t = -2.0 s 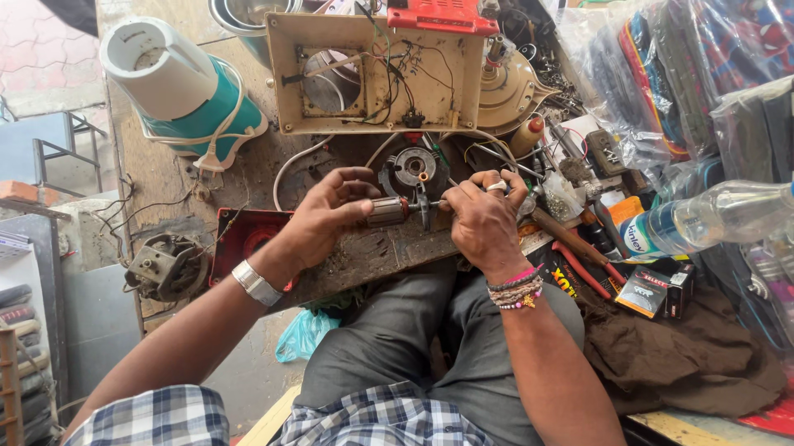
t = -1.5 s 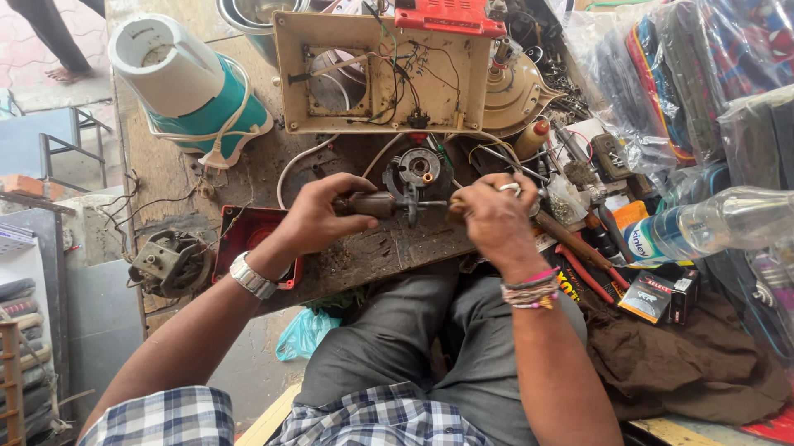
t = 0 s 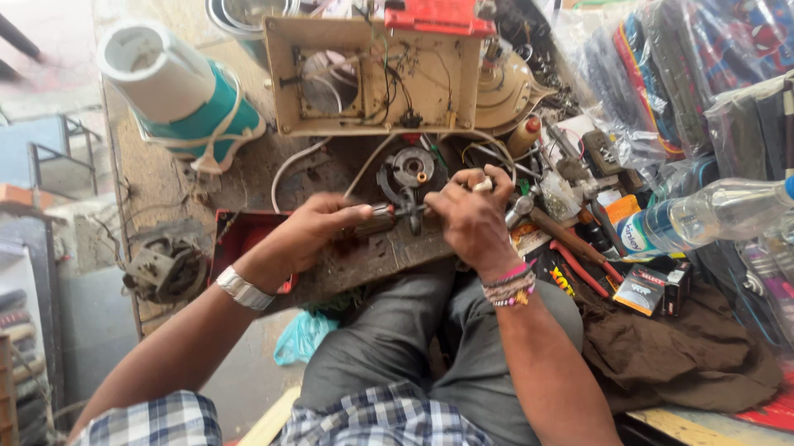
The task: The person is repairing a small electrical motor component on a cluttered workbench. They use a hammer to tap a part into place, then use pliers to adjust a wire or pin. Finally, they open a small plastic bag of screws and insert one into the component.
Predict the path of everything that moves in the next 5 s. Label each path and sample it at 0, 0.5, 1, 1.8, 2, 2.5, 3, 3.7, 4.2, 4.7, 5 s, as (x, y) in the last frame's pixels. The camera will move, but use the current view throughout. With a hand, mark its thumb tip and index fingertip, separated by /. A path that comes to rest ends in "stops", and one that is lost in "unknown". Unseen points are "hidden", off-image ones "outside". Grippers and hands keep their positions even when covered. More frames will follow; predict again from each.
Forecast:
motor armature with shaft and fan: (380, 218) (384, 218) (390, 215) (388, 216) (390, 222) (359, 199) (366, 210) (386, 217) (379, 221) (353, 216) (364, 218)
folded scrap of sandpaper: hidden hidden hidden hidden hidden (481, 189) (474, 149) stops
left hand: (373, 215)/(377, 216) (376, 236)/(374, 217) (380, 236)/(378, 206) (378, 222)/(377, 204) (375, 207)/(378, 202) (364, 214)/(361, 204) (363, 207)/(366, 222) (386, 221)/(388, 227) (386, 239)/(378, 221) (364, 231)/(354, 214) (377, 234)/(363, 210)
right hand: (445, 206)/(429, 203) (446, 211)/(431, 203) (451, 208)/(436, 203) (457, 209)/(443, 205) (460, 204)/(442, 197) (489, 179)/(477, 182) (463, 156)/(476, 157) (432, 187)/(429, 184) (440, 177)/(440, 179) (414, 175)/(418, 159) (433, 176)/(424, 166)

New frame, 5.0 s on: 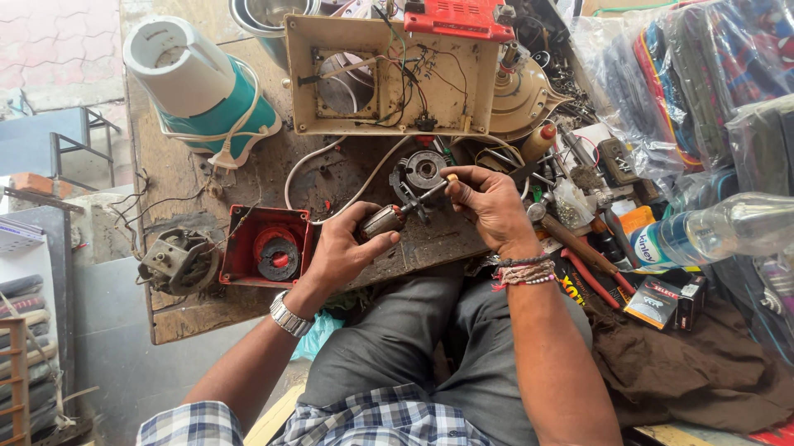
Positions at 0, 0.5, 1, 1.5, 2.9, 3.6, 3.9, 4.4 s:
motor armature with shaft and fan: (385, 221) (397, 225) (419, 218) (422, 216) (372, 185) (329, 175) (322, 177) (322, 177)
small brass bushing: (452, 180) (444, 202) (436, 216) (439, 216) (497, 179) (445, 229) (431, 231) (435, 238)
left hand: (395, 237)/(382, 213) (401, 236)/(402, 230) (430, 237)/(413, 202) (437, 236)/(419, 200) (366, 207)/(364, 177) (324, 169)/(323, 164) (426, 226)/(430, 235) (435, 238)/(431, 232)
right hand: (454, 183)/(445, 172) (448, 208)/(435, 194) (424, 228)/(430, 204) (428, 226)/(437, 204) (491, 185)/(497, 172) (446, 236)/(447, 223) (434, 237)/(431, 222) (455, 240)/(457, 215)

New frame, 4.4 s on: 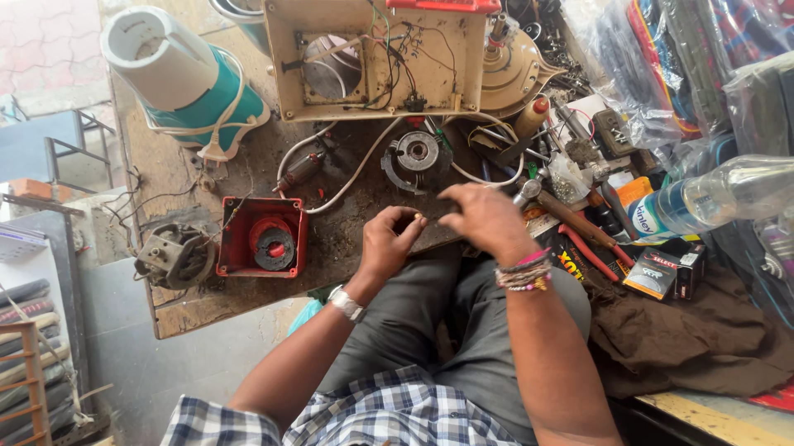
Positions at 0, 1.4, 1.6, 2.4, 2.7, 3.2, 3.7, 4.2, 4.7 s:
small brass bushing: (422, 221) (415, 227) (426, 219) (437, 211) (440, 211) (437, 211) (437, 210) (434, 212) (434, 216)
wooden-handled ball-peen hammer: (569, 217) (458, 219) (462, 217) (471, 217) stops
steel punch rod: (572, 123) (572, 123) (572, 123) (572, 123) (572, 123) (561, 109) (567, 113) (679, 105) (469, 205)
left hand: (423, 220)/(419, 215) (417, 234)/(413, 221) (428, 225)/(423, 214) (446, 222)/(436, 203) (447, 222)/(433, 202) (445, 224)/(430, 203) (444, 222)/(432, 202) (440, 219)/(432, 205) (438, 223)/(431, 211)
right hand: (443, 222)/(445, 196) (465, 229)/(469, 201) (474, 219)/(478, 199) (582, 119)/(587, 114) (558, 134)/(565, 126) (567, 128)/(586, 111) (569, 128)/(599, 120) (689, 142)/(705, 138) (488, 199)/(472, 197)

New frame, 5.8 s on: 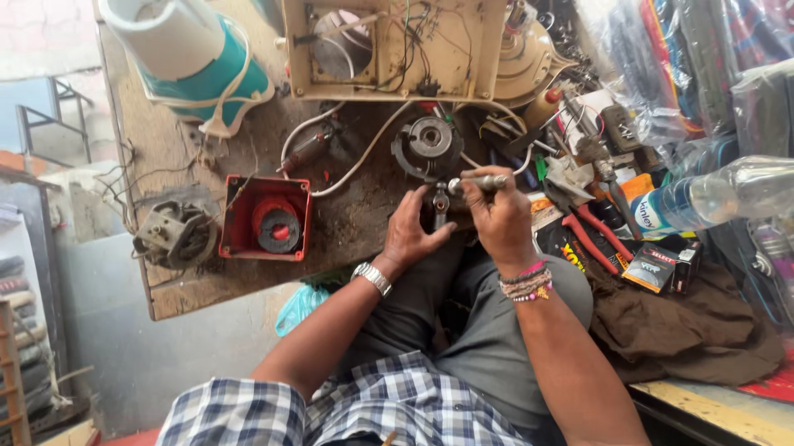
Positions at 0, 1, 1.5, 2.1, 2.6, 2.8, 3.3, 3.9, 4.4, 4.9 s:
steel punch rod: (480, 183) (463, 185) (464, 184) (455, 188) (509, 180) (510, 175) (497, 169) (462, 177) (464, 187) (465, 190)
left hand: (451, 224)/(425, 184) (450, 223)/(412, 174) (451, 221)/(418, 176) (450, 226)/(426, 193) (451, 213)/(445, 207) (453, 211)/(448, 202) (449, 205)/(440, 189) (446, 207)/(434, 192) (448, 219)/(434, 197) (449, 218)/(434, 197)
right hand: (465, 180)/(475, 171) (445, 189)/(455, 181) (442, 185)/(451, 179) (440, 203)/(446, 191) (479, 179)/(487, 177) (480, 174)/(488, 173) (470, 172)/(478, 169) (444, 185)/(454, 171) (442, 193)/(451, 185) (444, 192)/(455, 183)

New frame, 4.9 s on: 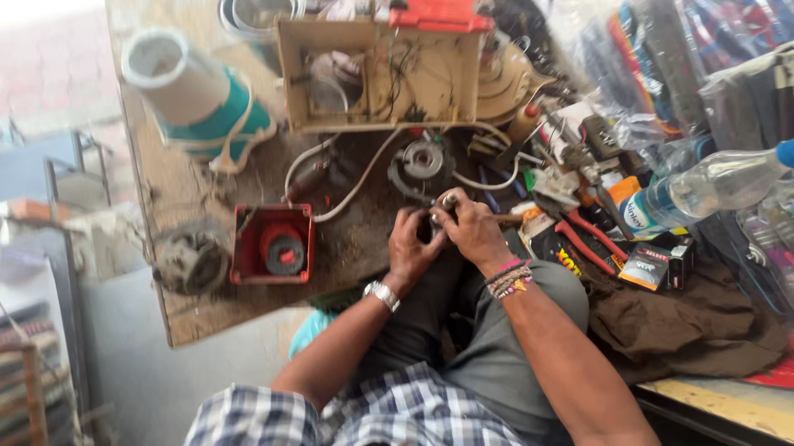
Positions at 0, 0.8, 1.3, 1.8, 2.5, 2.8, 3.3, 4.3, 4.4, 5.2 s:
motor armature with shaft and fan: (311, 172) (311, 172) (311, 172) (311, 172) (311, 172) (311, 172) (311, 172) (372, 177) (385, 183) (396, 192)
small brass bushing: hidden hidden hidden hidden (436, 216) (435, 216) (445, 198) (460, 181) (460, 179) (454, 191)
steel punch rod: (445, 206) (450, 213) (452, 205) (449, 207) (580, 176) (587, 186) stops
left hand: (444, 235)/(429, 217) (442, 231)/(425, 212) (440, 230)/(421, 211) (440, 229)/(422, 211) (441, 225)/(432, 208) (441, 220)/(431, 210) (417, 207)/(409, 188) (361, 201)/(362, 165) (373, 206)/(376, 167) (384, 215)/(389, 175)
right hand: (435, 212)/(445, 202) (437, 213)/(447, 205) (433, 212)/(440, 206) (434, 212)/(439, 206) (580, 195)/(588, 172) (545, 178)/(539, 164) (443, 205)/(442, 187) (457, 190)/(461, 173) (457, 191)/(461, 174) (453, 198)/(449, 182)

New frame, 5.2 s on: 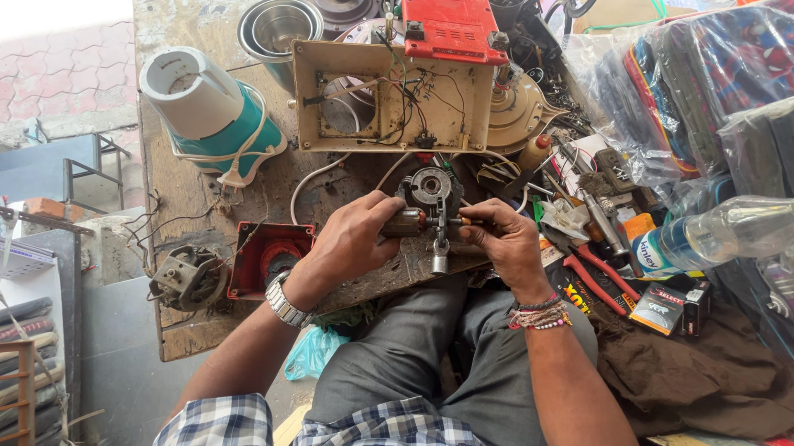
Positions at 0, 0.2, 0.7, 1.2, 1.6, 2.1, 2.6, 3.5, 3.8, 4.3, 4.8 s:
motor armature with shaft and fan: (407, 222) (409, 223) (423, 247) (415, 251) (348, 195) (335, 191) (317, 199) stops
small brass bushing: (465, 222) (466, 222) (463, 225) (483, 212) (497, 201) (473, 190) (454, 186) (423, 181) (422, 178) (425, 177) hidden
left hand: (394, 243)/(401, 203) (396, 244)/(401, 203) (431, 269)/(419, 232) (428, 270)/(416, 233) (357, 217)/(345, 196) (327, 197)/(323, 190) (438, 204)/(427, 181) (381, 190)/(379, 182) (383, 193)/(380, 186) (414, 185)/(411, 177) (418, 182)/(428, 177)
right hand: (464, 228)/(461, 212) (465, 229)/(460, 214) (469, 217)/(463, 213) (456, 229)/(454, 231) (502, 198)/(504, 187) (472, 193)/(478, 181) (456, 179)/(455, 164) (439, 184)/(427, 179) (444, 185)/(427, 179) (451, 169)/(443, 154) (456, 178)/(450, 165)

